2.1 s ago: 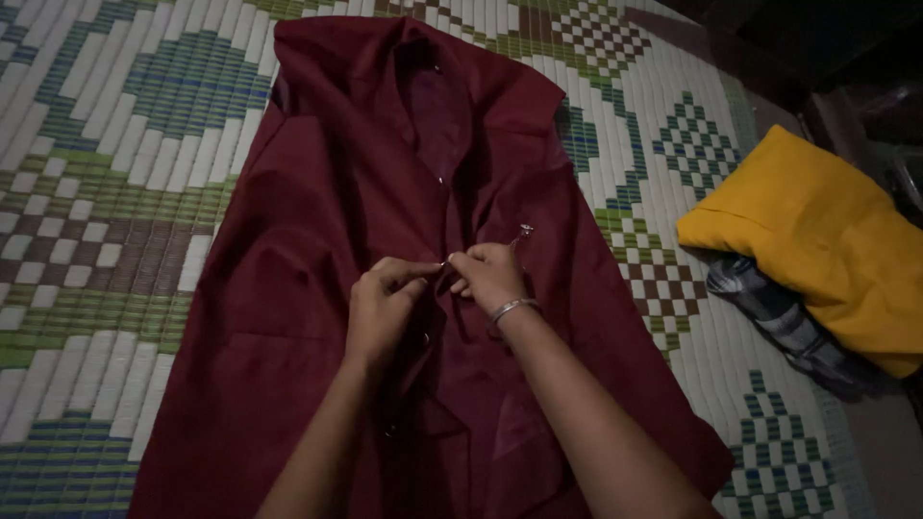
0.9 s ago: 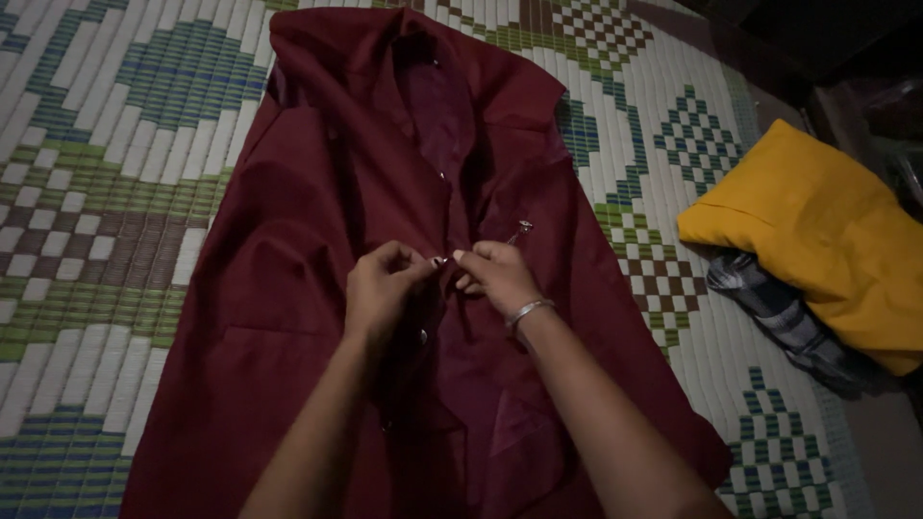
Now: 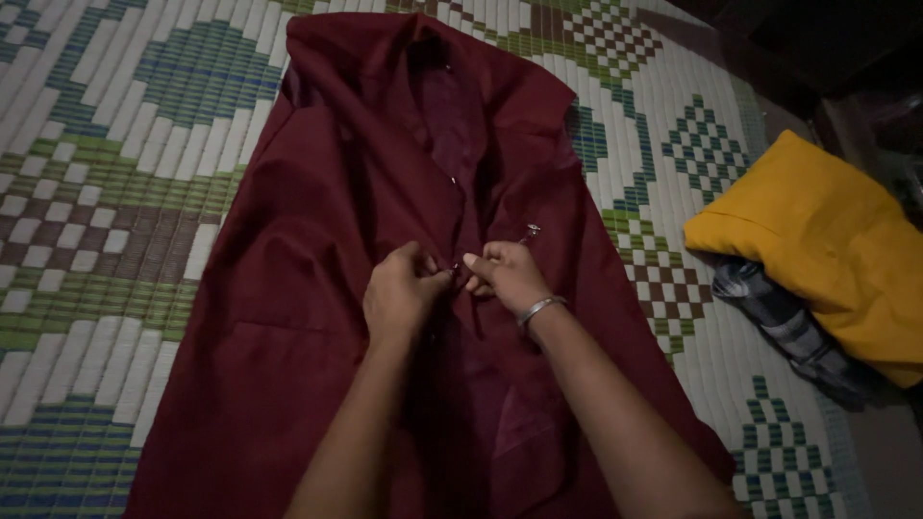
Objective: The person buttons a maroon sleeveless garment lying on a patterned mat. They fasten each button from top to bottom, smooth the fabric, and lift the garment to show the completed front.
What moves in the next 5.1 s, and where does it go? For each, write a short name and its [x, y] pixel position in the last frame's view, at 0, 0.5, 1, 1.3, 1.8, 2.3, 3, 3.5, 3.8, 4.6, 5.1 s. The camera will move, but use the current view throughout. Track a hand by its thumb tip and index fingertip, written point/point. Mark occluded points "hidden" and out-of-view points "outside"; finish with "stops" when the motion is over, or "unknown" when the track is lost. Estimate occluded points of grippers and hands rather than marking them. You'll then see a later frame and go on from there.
maroon sleeveless vest: [436, 281] [431, 277] [432, 280] [432, 283] [421, 275] [423, 270] [429, 261] [430, 268] [427, 256] [429, 275] [423, 261]
left hand: [448, 278]/[425, 278] [444, 273]/[427, 274] [445, 278]/[427, 273] [440, 278]/[427, 273] [431, 269]/[415, 260] [425, 238]/[410, 226] [441, 211]/[413, 171] [406, 196]/[384, 177] [402, 170]/[387, 157] [424, 225]/[412, 218] [414, 217]/[410, 208]
right hand: [467, 256]/[475, 268] [462, 258]/[470, 272] [468, 260]/[474, 273] [467, 262]/[474, 273] [469, 260]/[473, 270] [455, 243]/[469, 259] [488, 221]/[491, 190] [446, 227]/[493, 188] [452, 250]/[475, 182] [457, 257]/[450, 239] [464, 212]/[463, 217]

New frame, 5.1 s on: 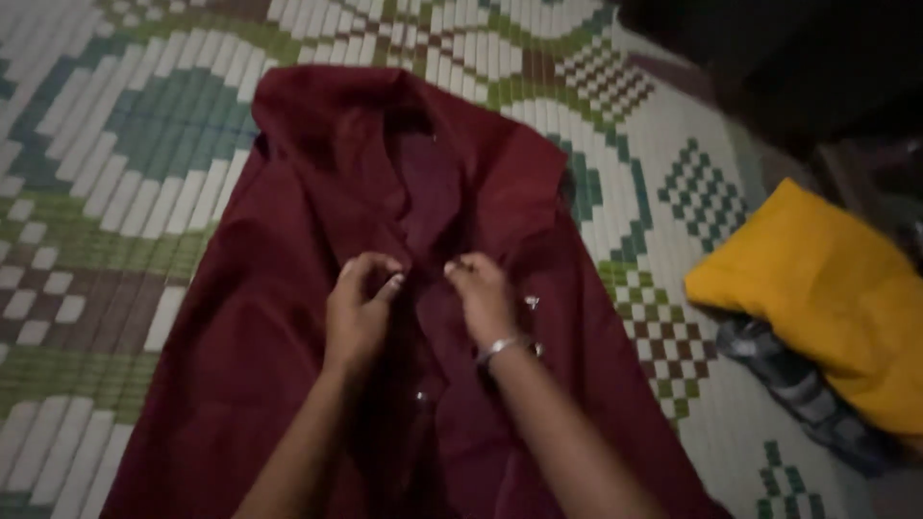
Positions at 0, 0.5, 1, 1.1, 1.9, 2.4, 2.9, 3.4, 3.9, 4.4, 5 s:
left hand: [398, 278]/[393, 268] [425, 282]/[420, 267] [411, 274]/[414, 259] [413, 276]/[415, 260] [412, 286]/[413, 271] [396, 277]/[401, 271] [418, 297]/[412, 288] [404, 286]/[392, 281] [417, 280]/[401, 247] [390, 288]/[396, 268] [389, 286]/[400, 269]
right hand: [450, 268]/[450, 272] [436, 271]/[443, 269] [434, 275]/[432, 268] [439, 280]/[434, 266] [450, 288]/[436, 275] [450, 301]/[441, 285] [455, 290]/[446, 281] [460, 291]/[449, 280] [491, 292]/[485, 272] [495, 245]/[505, 234] [422, 283]/[424, 274]

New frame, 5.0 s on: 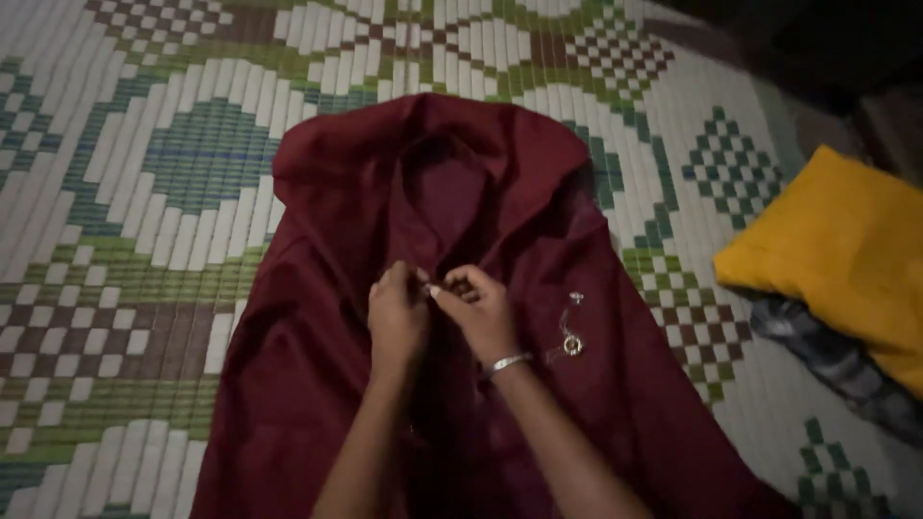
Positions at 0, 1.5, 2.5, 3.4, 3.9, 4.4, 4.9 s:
maroon sleeveless vest: [444, 339] [450, 314] [443, 338] [439, 333] [438, 333] [444, 342] [452, 341]
left hand: [411, 301]/[419, 283] [418, 252]/[427, 240] [405, 281]/[406, 273] [418, 299]/[419, 288] [423, 300]/[414, 291] [404, 311]/[416, 291] [415, 305]/[422, 293]
right hand: [442, 293]/[444, 285] [453, 266]/[459, 262] [439, 280]/[443, 270] [440, 307]/[437, 289] [450, 307]/[444, 292] [449, 303]/[444, 296] [434, 313]/[442, 304]

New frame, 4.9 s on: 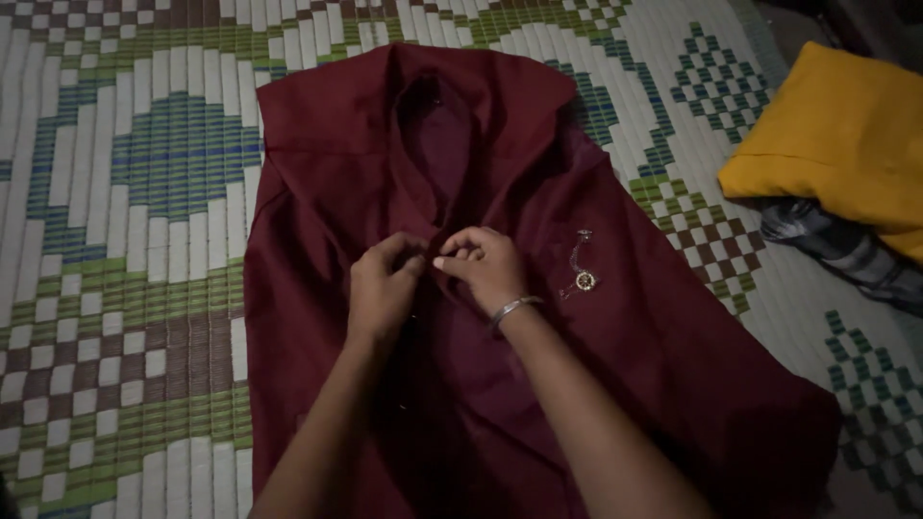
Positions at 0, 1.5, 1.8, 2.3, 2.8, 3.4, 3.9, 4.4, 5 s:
left hand: [416, 257]/[421, 243] [414, 257]/[395, 242] [410, 264]/[393, 249] [409, 263]/[399, 248] [407, 258]/[403, 245] [421, 264]/[410, 252] [423, 269]/[399, 249] [419, 271]/[402, 265] [410, 271]/[400, 258]

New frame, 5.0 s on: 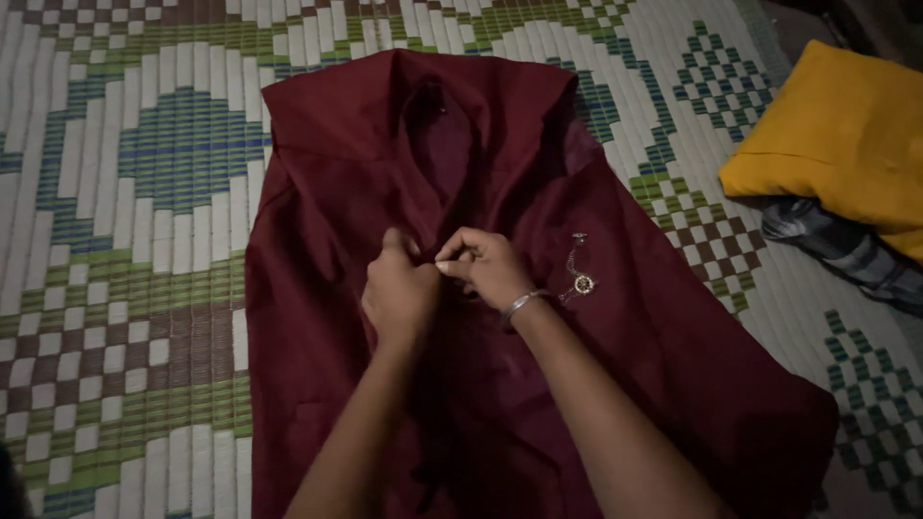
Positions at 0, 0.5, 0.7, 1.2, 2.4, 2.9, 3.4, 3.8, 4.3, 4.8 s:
left hand: [422, 268]/[412, 255] [411, 271]/[403, 260] [419, 274]/[409, 257] [426, 274]/[417, 251] [427, 246]/[400, 240] [408, 267]/[426, 241] [421, 267]/[422, 253] [419, 255]/[405, 254] [414, 267]/[417, 248] [417, 268]/[417, 252]
right hand: [439, 267]/[442, 262] [440, 263]/[455, 261] [449, 268]/[458, 260] [455, 262]/[466, 263] [447, 266]/[448, 262] stops

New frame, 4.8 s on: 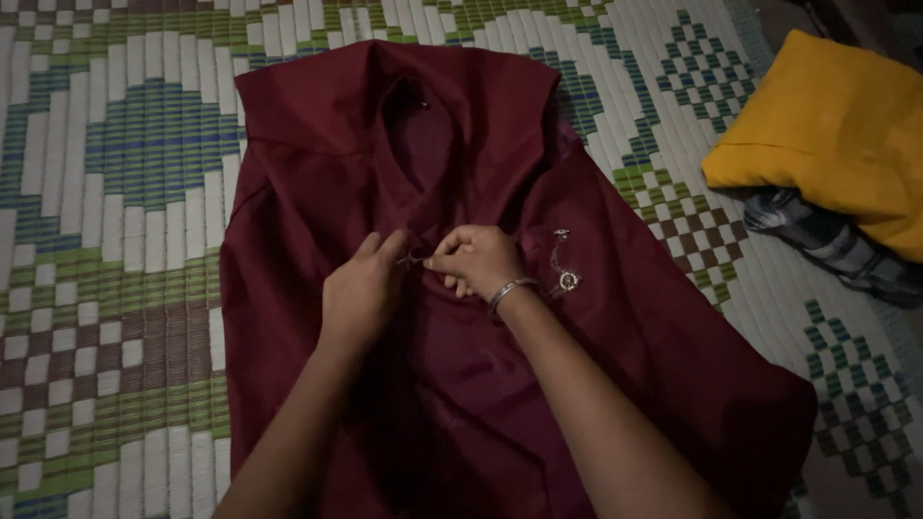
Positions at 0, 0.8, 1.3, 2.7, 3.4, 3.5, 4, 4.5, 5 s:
maroon sleeveless vest: [437, 285] [436, 286] [432, 283] [415, 244] [415, 244] [415, 244] [415, 244] [408, 257] [413, 270]
left hand: [401, 263]/[400, 246] [413, 265]/[387, 255] [393, 250]/[397, 240] [382, 269]/[342, 215] [368, 298]/[342, 227] [351, 313]/[335, 242] [356, 285]/[316, 257] [331, 262]/[335, 234] [341, 263]/[331, 234]
right hand: [429, 263]/[438, 260] [424, 261]/[441, 264] [435, 257]/[444, 241] [407, 284]/[431, 220] [454, 293]/[435, 235] [457, 286]/[430, 238] [422, 282]/[407, 232] [421, 252]/[402, 228] [406, 275]/[393, 256]

